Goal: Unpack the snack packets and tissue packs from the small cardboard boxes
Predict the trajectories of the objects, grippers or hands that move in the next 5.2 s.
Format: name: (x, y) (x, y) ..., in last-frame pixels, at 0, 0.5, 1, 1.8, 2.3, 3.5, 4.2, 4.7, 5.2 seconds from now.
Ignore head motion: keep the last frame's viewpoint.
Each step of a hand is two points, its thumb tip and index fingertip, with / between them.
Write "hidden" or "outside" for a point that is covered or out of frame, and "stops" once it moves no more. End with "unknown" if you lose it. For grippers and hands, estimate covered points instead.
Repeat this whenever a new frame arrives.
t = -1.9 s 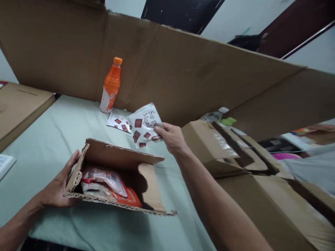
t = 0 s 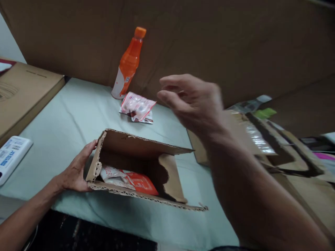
small cardboard box: (139, 171) (143, 178) (137, 163) (141, 167) (14, 72) (37, 52) stops
small cardboard box: (236, 139) (236, 139) (236, 139) (236, 139) (236, 139) (263, 141) outside (183, 215) (127, 170)
orange and white snack packet: (130, 181) (112, 179) (191, 96) (143, 96) stops
white packets with brown squares: hidden hidden hidden hidden hidden hidden (220, 231) (147, 188) (211, 116)
left hand: (100, 186)/(94, 142) (101, 190)/(95, 144) (101, 184)/(94, 143) (100, 188)/(90, 139) (20, 87)/outside (96, 170)/(102, 155) (127, 218)/(122, 147) (120, 214)/(118, 155) (94, 190)/(79, 142)
right hand: (161, 93)/(156, 91) (125, 183)/(120, 182) (210, 97)/(217, 93) unknown

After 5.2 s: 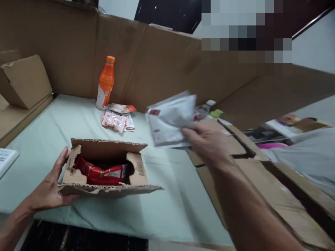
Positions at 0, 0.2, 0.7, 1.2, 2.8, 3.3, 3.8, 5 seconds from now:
small cardboard box: (105, 169) (105, 167) (102, 169) (99, 167) (15, 101) stops
small cardboard box: (256, 192) (256, 192) (256, 192) (256, 192) (256, 192) (246, 187) (215, 197) hidden
white packets with brown squares: (171, 121) (143, 122) (143, 130) stops
red snack packet: (102, 173) (102, 173) (99, 178) (146, 98) (131, 123) stops
right hand: (159, 133)/(156, 135) (150, 123)/(146, 126) (110, 181)/(106, 181) (159, 103)/(159, 99) (144, 147)/(141, 146) (263, 183)/(278, 175) (236, 195)/(232, 197) (203, 188)/(195, 187)

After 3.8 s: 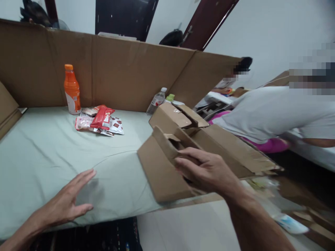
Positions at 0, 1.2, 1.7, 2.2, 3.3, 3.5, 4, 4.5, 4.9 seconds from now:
small cardboard box: (167, 166) hidden (76, 182) (79, 181) (28, 113) (27, 110) stops
small cardboard box: (169, 117) (169, 117) (169, 117) (169, 117) (169, 117) (169, 117) (171, 119) (172, 119) (149, 153)
bunch of red and white packets: hidden (112, 162) (120, 119) (89, 117) (92, 114) stops
right hand: (175, 159)/(175, 162) (140, 159)/(134, 160) (133, 118)/(134, 121) (100, 118)/(96, 116) (116, 148)/(114, 146) (115, 146)/(111, 142) (173, 119)/(180, 114) (173, 118)/(174, 123) (169, 163)/(163, 165)

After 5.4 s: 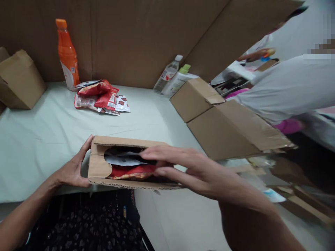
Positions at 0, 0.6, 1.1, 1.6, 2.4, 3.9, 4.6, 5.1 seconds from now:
small cardboard box: (131, 164) (103, 160) (59, 142) (61, 135) (31, 143) outside outside (14, 73)
white packets with brown squares: (126, 158) (113, 154) (120, 77) (92, 84) (88, 74) stops
red snack packet: (132, 172) (132, 172) (132, 172) (132, 172) (100, 123) (90, 82) stops
left hand: (95, 186)/(91, 136) (94, 184)/(89, 138) (61, 177)/(46, 138) (61, 183)/(51, 139) (63, 176)/(48, 139) (4, 143)/outside (2, 134)/outside (50, 140)/(24, 120)
right hand: (158, 168)/(139, 160) (133, 161)/(131, 159) (137, 82)/(136, 85) (103, 86)/(103, 87) (92, 115)/(91, 121) (107, 129)/(105, 130) (107, 133)/(104, 133) (108, 127)/(103, 124)

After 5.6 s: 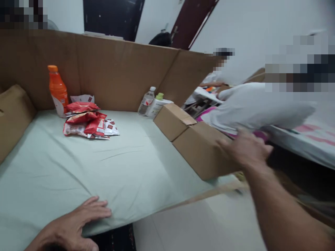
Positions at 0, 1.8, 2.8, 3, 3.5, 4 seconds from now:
small cardboard box: (209, 150) (111, 188) (39, 129) (40, 118) (37, 117) (37, 110)
left hand: outside/(110, 216) (67, 217)/(65, 168) (41, 148)/outside (44, 133)/(9, 128) (45, 131)/(35, 129) (79, 164)/(77, 153)

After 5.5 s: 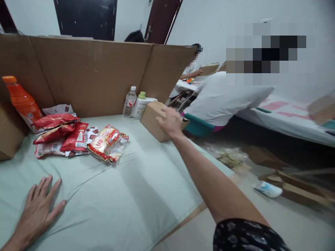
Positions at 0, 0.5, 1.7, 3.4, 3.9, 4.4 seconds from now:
small cardboard box: (159, 121) (157, 123) outside (59, 218) hidden hidden
purple tissue pack: hidden hidden outside (123, 171) (127, 172) (127, 172)
purple tissue pack: hidden hidden outside outside (33, 240) hidden
left hand: (61, 201)/(59, 183) (61, 200)/(58, 182) outside/(43, 204) outside/(6, 211) unknown
right hand: (154, 119)/(155, 114) (163, 118)/(166, 116) unknown

